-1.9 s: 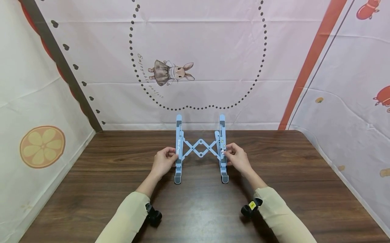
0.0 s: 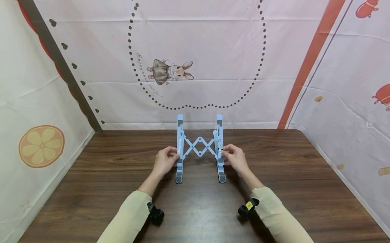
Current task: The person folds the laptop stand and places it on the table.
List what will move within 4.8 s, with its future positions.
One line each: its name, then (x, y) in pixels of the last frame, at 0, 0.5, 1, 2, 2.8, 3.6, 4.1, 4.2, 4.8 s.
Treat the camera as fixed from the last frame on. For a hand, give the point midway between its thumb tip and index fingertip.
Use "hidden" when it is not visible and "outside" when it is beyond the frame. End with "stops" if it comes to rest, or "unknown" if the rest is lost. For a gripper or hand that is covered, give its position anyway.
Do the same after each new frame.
left hand: (177, 154) (178, 154) (179, 155) (181, 155) (183, 155) (185, 156) (187, 156) stops
right hand: (219, 151) (218, 152) (217, 152) (214, 152) (211, 153) (209, 153) (208, 154) stops

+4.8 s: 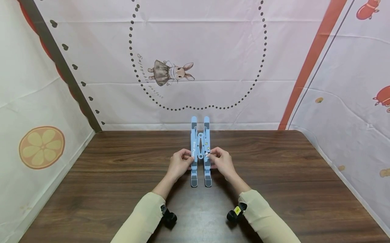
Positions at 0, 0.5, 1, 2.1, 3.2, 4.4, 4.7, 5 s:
left hand: (191, 157) (192, 157) (193, 157) (193, 157) (192, 167) (199, 170) (197, 170) (195, 170)

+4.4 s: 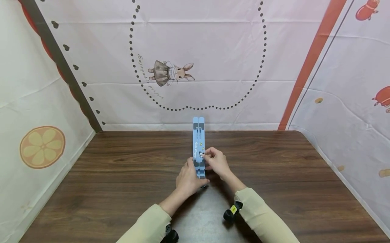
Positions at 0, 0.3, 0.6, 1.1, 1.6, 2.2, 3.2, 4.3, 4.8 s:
light blue folding laptop stand: (199, 150) (199, 150) (200, 150) (202, 149) (204, 149) stops
left hand: (199, 170) (197, 170) (195, 170) (192, 172) (189, 172) (188, 171) (186, 168) (183, 168) (179, 169)
right hand: (201, 156) (201, 156) (201, 157) (201, 158) (201, 159) (211, 151) (223, 130) stops

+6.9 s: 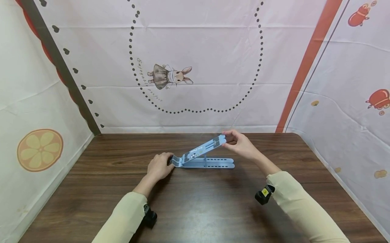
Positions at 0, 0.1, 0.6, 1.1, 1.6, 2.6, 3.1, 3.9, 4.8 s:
left hand: (171, 160) (170, 160) (169, 157) (168, 155) (171, 155) (184, 158) stops
right hand: (220, 140) (220, 140) (218, 142) (217, 142) (217, 143) (217, 142) (218, 142) (219, 164) (221, 169)

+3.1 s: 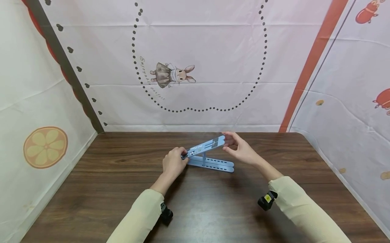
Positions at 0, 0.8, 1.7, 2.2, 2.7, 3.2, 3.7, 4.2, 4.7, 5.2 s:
left hand: (185, 156) (185, 156) (185, 156) (185, 154) (186, 152) (187, 149) stops
right hand: (220, 142) (221, 164) (223, 168) (222, 171) (220, 174) (218, 176) (217, 179) (215, 183) (214, 185) (214, 186)

